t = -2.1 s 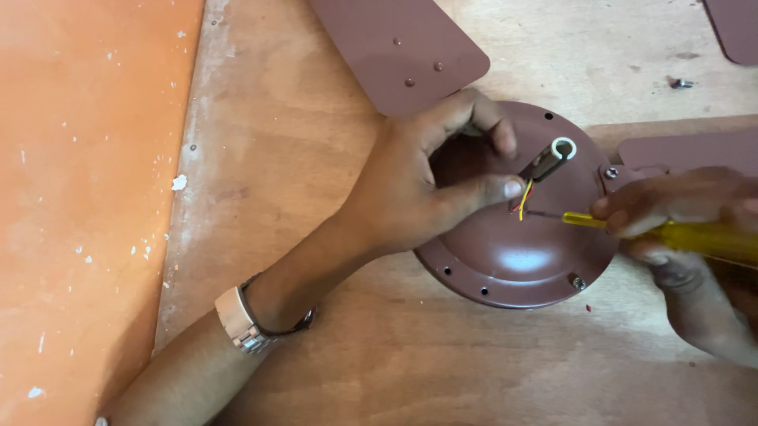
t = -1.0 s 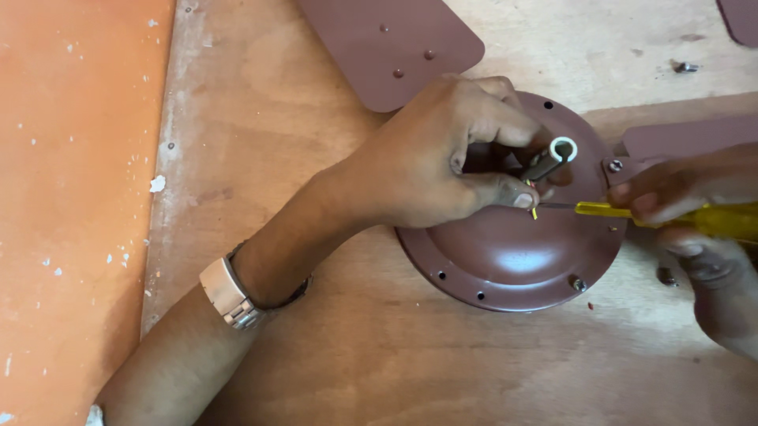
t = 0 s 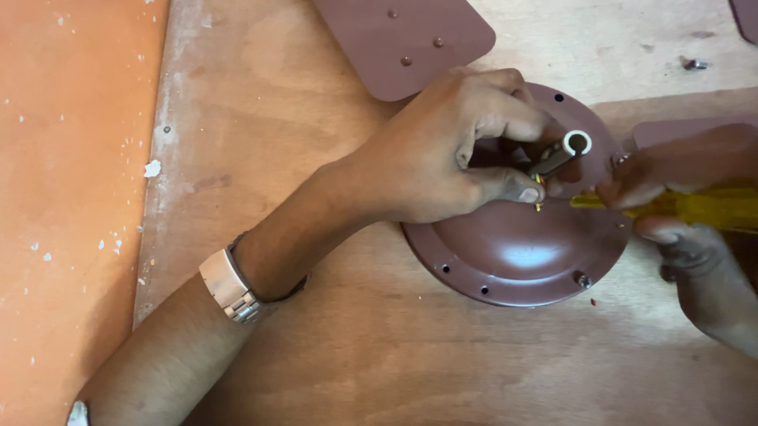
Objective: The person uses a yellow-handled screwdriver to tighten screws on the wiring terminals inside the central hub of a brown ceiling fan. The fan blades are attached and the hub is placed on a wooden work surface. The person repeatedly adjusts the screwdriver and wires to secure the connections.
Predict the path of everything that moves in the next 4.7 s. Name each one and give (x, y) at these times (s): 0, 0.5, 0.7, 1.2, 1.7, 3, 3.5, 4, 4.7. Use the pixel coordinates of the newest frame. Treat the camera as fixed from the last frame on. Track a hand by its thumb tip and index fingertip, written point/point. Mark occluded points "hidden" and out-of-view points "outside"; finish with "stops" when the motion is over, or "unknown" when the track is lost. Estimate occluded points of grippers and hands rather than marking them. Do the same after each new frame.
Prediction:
yellow-handled screwdriver: (669, 206) (671, 175) (664, 163) (634, 87) (605, 88) (675, 104) (683, 141) (681, 155) (659, 187)
red and yellow wires: (539, 192) (539, 186) (541, 185) (541, 188) (539, 192) (551, 173) (549, 175) (548, 172) (534, 146)
left hand: (538, 200)/(528, 173) (519, 199)/(511, 178) (524, 195)/(516, 172) (535, 181)/(541, 145) (531, 184)/(541, 144) (538, 182)/(543, 141) (546, 182)/(545, 140) (545, 171)/(542, 140) (540, 154)/(534, 129)
right hand: (641, 212)/(630, 194) (650, 196)/(607, 181) (649, 188)/(619, 161) (612, 99)/(582, 74) (588, 64)/(565, 63) (687, 43)/(632, 119) (730, 91)/(665, 144) (711, 139)/(669, 147) (630, 197)/(608, 181)

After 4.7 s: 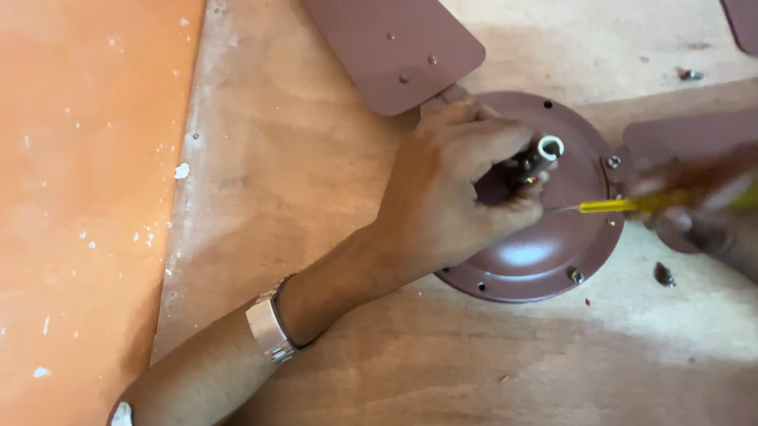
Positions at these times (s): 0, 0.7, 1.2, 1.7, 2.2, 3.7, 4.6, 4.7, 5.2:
yellow-handled screwdriver: (663, 201) (669, 242) (650, 239) (653, 233) (650, 242) (640, 237) (631, 236) (624, 239) (623, 245)
red and yellow wires: (531, 182) (537, 190) (549, 184) (554, 179) (547, 186) (544, 183) (541, 186) (538, 185) (532, 186)
left hand: (536, 189)/(530, 167) (528, 191)/(532, 162) (540, 189)/(529, 160) (534, 190)/(540, 156) (531, 189)/(538, 152) (529, 189)/(537, 153) (516, 189)/(529, 157) (512, 189)/(525, 160) (514, 181)/(530, 158)
right hand: (633, 212)/(614, 192) (631, 256)/(617, 204) (616, 237)/(608, 204) (625, 226)/(607, 201) (621, 234)/(601, 210) (604, 232)/(585, 203) (590, 235)/(583, 216) (586, 242)/(574, 219) (592, 246)/(578, 209)

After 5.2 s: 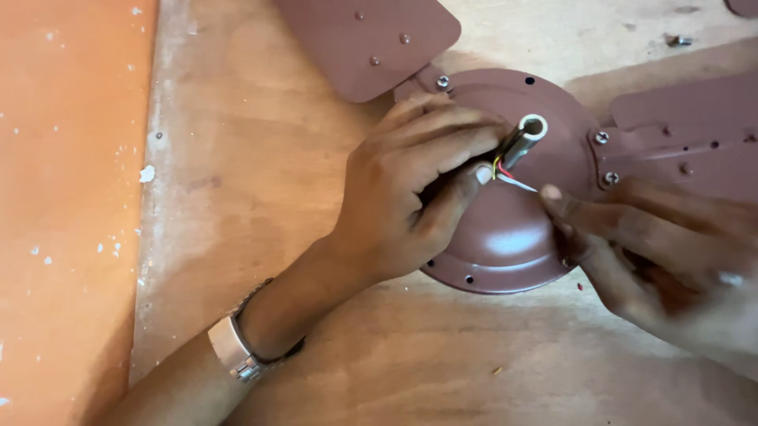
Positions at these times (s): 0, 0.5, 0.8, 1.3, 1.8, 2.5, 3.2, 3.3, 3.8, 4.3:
yellow-handled screwdriver: (604, 227) (619, 231) (626, 236) (631, 218) (626, 220) (628, 219) (624, 222) (623, 222) (619, 219) (613, 219)
red and yellow wires: (500, 169) (507, 165) (517, 167) (527, 160) (517, 166) (522, 163) (521, 165) stops
left hand: (480, 165)/(495, 138) (495, 168)/(486, 141) (490, 166)/(494, 137) (496, 168)/(509, 141) (499, 159)/(501, 146) (500, 160)/(499, 147) (486, 165)/(499, 144) (496, 162)/(502, 144) stops
right hand: (571, 229)/(554, 190) (586, 231)/(570, 200) (594, 231)/(572, 205) (596, 210)/(587, 191) (584, 220)/(577, 197) (589, 213)/(580, 190) (591, 216)/(580, 189) (590, 216)/(577, 189) (582, 212)/(574, 188) (573, 209)/(563, 181)

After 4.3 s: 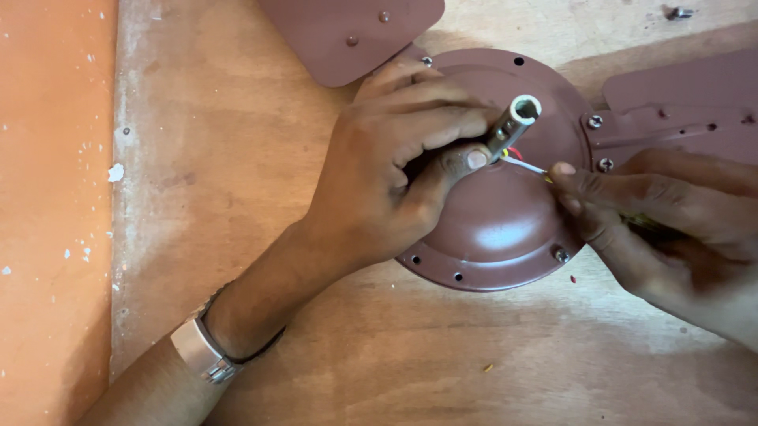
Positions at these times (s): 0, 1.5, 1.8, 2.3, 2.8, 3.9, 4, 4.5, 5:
yellow-handled screwdriver: (611, 208) (600, 214) (603, 221) (612, 215) (613, 212) stops
left hand: (486, 153)/(486, 138) (502, 160)/(490, 119) (501, 152)/(490, 116) (499, 156)/(491, 116) (497, 156)/(493, 117) (482, 161)/(492, 114) stops
right hand: (569, 199)/(558, 169) (564, 213)/(543, 164) (570, 222)/(551, 183) (573, 219)/(558, 174) (566, 222)/(548, 176) (564, 206)/(557, 179) (566, 205)/(559, 179) (564, 206)/(557, 174) (564, 208)/(552, 169)

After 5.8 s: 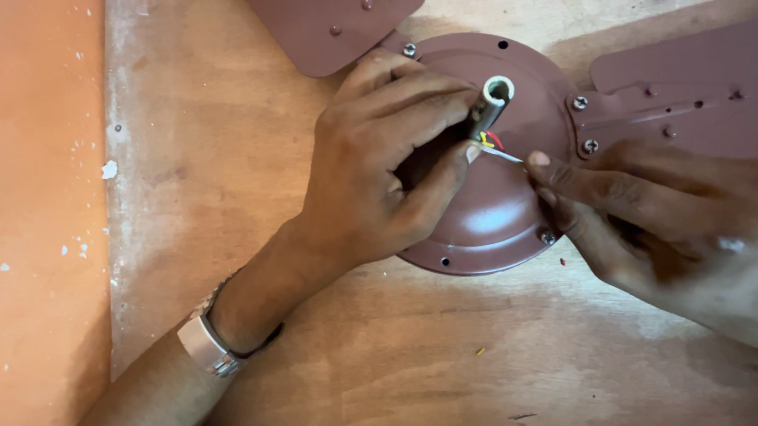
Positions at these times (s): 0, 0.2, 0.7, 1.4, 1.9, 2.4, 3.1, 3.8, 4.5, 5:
yellow-handled screwdriver: (590, 196) (594, 198) (593, 192) (598, 181) (587, 171) (610, 186) (611, 179) (613, 176) (598, 178) (619, 161)
red and yellow wires: (489, 140) (490, 140) (490, 139) (496, 129) (476, 127) (454, 125) (463, 133) (474, 141) (490, 144) (512, 119)
left hand: (467, 150)/(479, 99) (470, 149)/(479, 100) (466, 148)/(480, 102) (478, 148)/(463, 118) (454, 146)/(459, 125) (434, 131)/(445, 108) (428, 150)/(442, 115) (428, 153)/(448, 123) (458, 149)/(463, 70) (480, 142)/(472, 93)
right hand: (555, 205)/(535, 153) (555, 199)/(537, 158) (546, 192)/(535, 164) (557, 207)/(540, 163) (554, 182)/(534, 147) (575, 191)/(559, 167) (579, 186)/(558, 162) (572, 178)/(558, 153) (570, 182)/(551, 160) (576, 172)/(565, 141)

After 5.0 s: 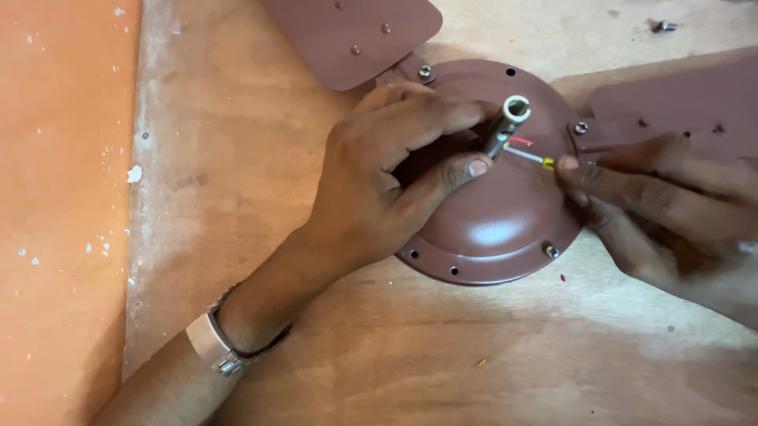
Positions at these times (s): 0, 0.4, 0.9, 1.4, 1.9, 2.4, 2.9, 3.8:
yellow-handled screwdriver: (616, 185) (622, 182) (604, 196) (606, 189) (592, 190) (630, 207) (614, 201) (608, 196)
red and yellow wires: (515, 142) (519, 141) (501, 162) (509, 152) stops
right hand: (576, 193)/(565, 164) (580, 194)/(570, 159) (568, 207)/(559, 165) (573, 197)/(560, 159) (556, 208)/(539, 162) (595, 217)/(578, 174) (582, 209)/(566, 166) (574, 201)/(554, 152)

